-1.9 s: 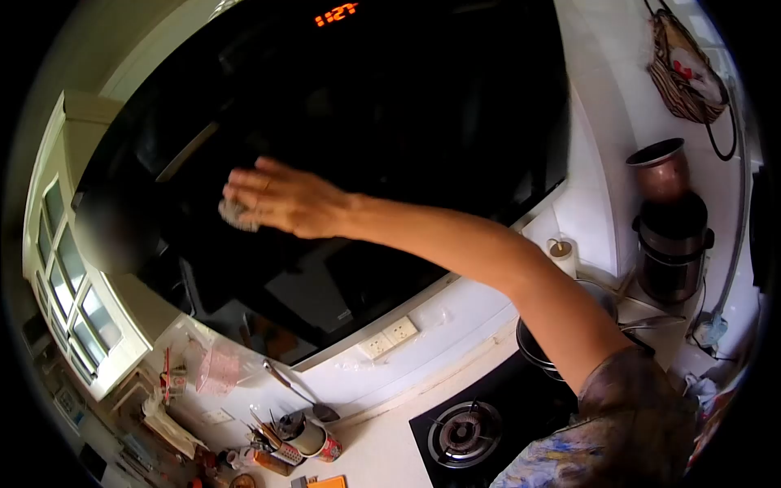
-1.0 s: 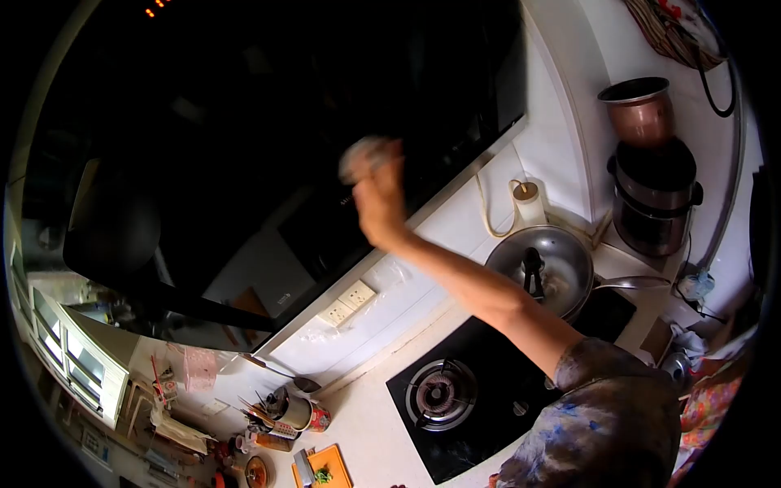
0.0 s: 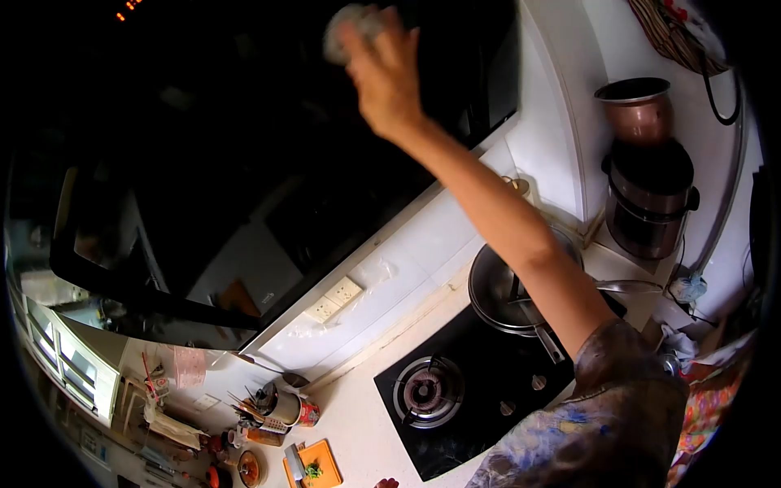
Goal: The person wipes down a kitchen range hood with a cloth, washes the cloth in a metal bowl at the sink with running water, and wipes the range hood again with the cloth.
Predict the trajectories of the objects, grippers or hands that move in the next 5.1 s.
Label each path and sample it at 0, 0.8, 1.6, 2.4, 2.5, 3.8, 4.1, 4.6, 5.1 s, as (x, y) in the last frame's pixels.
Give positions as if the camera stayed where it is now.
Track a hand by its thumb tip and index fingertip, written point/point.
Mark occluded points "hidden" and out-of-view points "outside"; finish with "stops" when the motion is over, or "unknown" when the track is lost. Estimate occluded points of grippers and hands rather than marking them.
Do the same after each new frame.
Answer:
gray cleaning cloth: (350, 33) (319, 197) (254, 296) outside outside hidden hidden hidden hidden
left hand: (383, 482)/(386, 479) (385, 484)/(389, 480) outside outside outside unknown
right hand: (357, 67)/(343, 38) (319, 216)/(317, 186) (265, 309)/(245, 290) (234, 479)/(230, 481) outside unknown

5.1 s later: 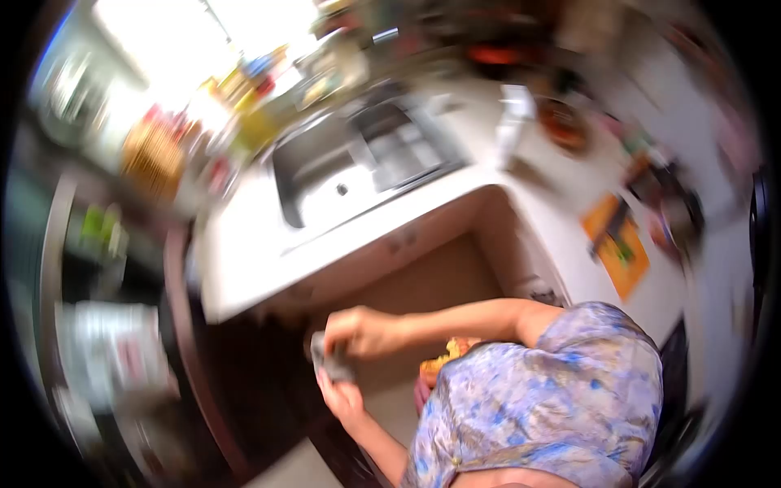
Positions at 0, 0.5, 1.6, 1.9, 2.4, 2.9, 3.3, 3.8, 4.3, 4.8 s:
gray cleaning cloth: (330, 357) (432, 357) (618, 483) (642, 476) (670, 438) (701, 398) hidden hidden hidden hidden
left hand: (319, 370)/(321, 357) (458, 316)/(475, 314) (629, 465)/(628, 462) (644, 480)/(661, 459) (678, 420)/(672, 420) (698, 398)/(699, 394) (746, 306)/(747, 286) unknown
right hand: (347, 346)/(333, 350) (459, 360)/(449, 348) (637, 485)/(636, 482) (649, 484)/(654, 469) (679, 447)/(674, 444) (701, 407)/(703, 395) unknown

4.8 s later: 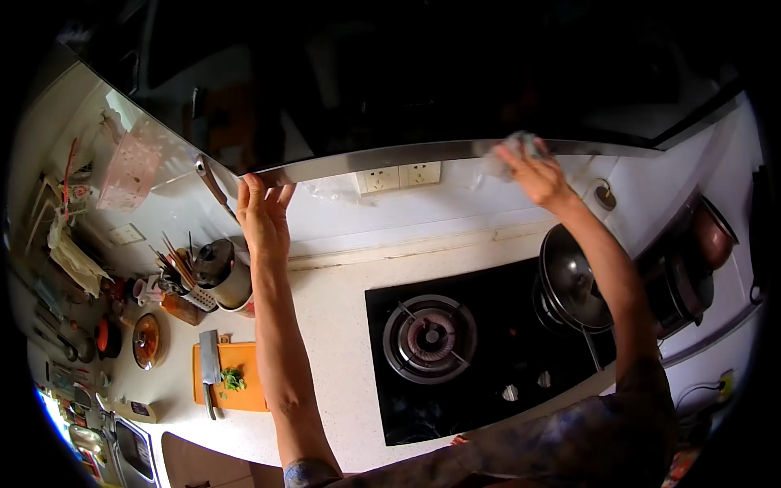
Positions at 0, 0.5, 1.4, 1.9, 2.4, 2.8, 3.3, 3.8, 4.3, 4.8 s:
gray cleaning cloth: (515, 151) (366, 165) (279, 179) (256, 186) (261, 185) (361, 164) (520, 153) (561, 153) (588, 154) (636, 153)
left hand: (246, 174)/(261, 168) (249, 175)/(261, 171) (235, 179)/(256, 156) (208, 192)/(250, 167) (208, 189)/(249, 167) (250, 171)/(263, 164) (245, 170)/(262, 161) (245, 171)/(271, 157) (233, 173)/(257, 156) (237, 173)/(261, 160)
right hand: (515, 160)/(505, 148) (381, 172)/(376, 170) (296, 188)/(287, 178) (279, 188)/(250, 187) (278, 190)/(265, 183) (364, 184)/(358, 176) (512, 165)/(518, 167) (543, 151)/(568, 150) (583, 152)/(600, 160) (637, 152)/(637, 155)

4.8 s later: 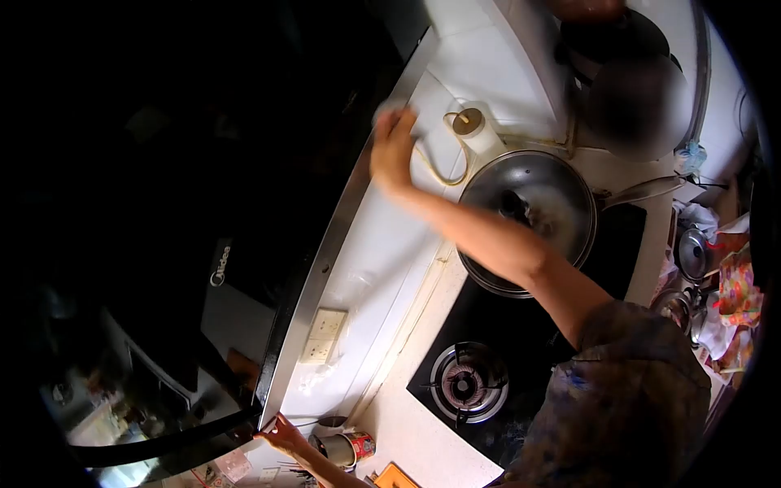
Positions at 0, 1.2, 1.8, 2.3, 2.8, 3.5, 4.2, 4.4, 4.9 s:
gray cleaning cloth: (388, 113) (391, 150) (324, 303) (311, 352) (295, 398) (312, 359) (165, 458) (138, 484) (184, 441)
right hand: (384, 114)/(393, 110) (397, 134)/(387, 141) (329, 276)/(331, 277) (311, 325)/(309, 327) (288, 381)/(284, 386) (303, 345)/(303, 337) (180, 459)/(165, 463) unknown

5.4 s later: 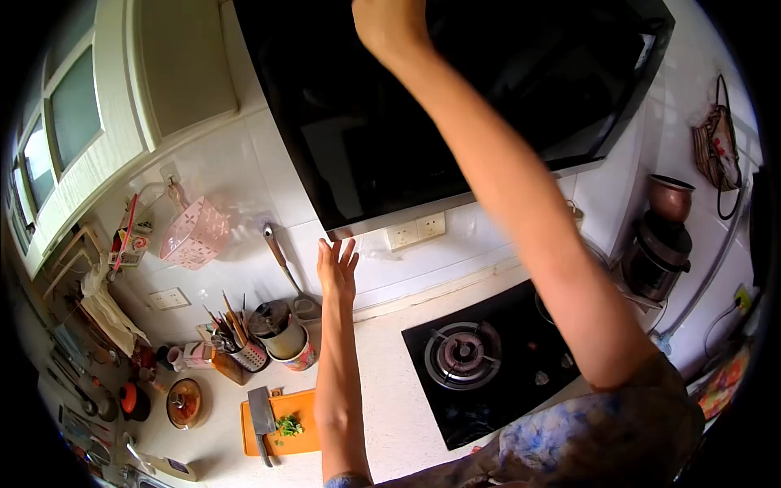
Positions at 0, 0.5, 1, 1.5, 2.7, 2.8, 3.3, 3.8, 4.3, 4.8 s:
gray cleaning cloth: (380, 122) (380, 110) (381, 110) (381, 39) (443, 280) (432, 212) (409, 113) (376, 68) (381, 209) (495, 143)
left hand: (321, 244)/(323, 239) (324, 306)/(330, 294) (329, 362)/(337, 352) (340, 381)/(347, 375) (424, 288)/(401, 254) (404, 307)/(374, 280) (369, 351)/(361, 339) (356, 375)/(351, 365) (357, 394)/(353, 385) (370, 395)/(365, 387)
right hand: outside (383, 79)/(387, 58) (384, 129)/(378, 107) (382, 60)/(377, 33) (448, 260)/(437, 251) (445, 202)/(438, 176) (410, 147)/(404, 135) (386, 77)/(377, 56) (382, 200)/(384, 192) (365, 12)/(365, 10)

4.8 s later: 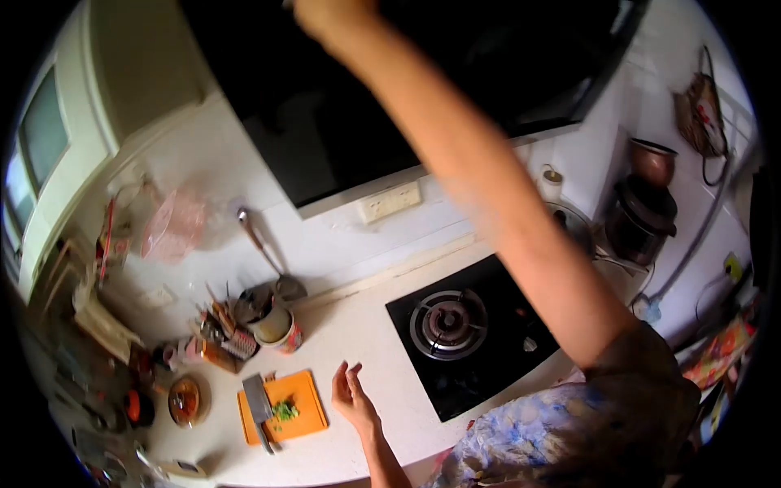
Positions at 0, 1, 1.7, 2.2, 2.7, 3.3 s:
gray cleaning cloth: (459, 108) (625, 26) (616, 18) (617, 20) (618, 21) (565, 109)
left hand: (353, 372)/(348, 363) (486, 348)/(478, 350) (489, 336)/(483, 339) unknown
right hand: outside (632, 26)/(628, 21) (622, 38)/(619, 31) unknown

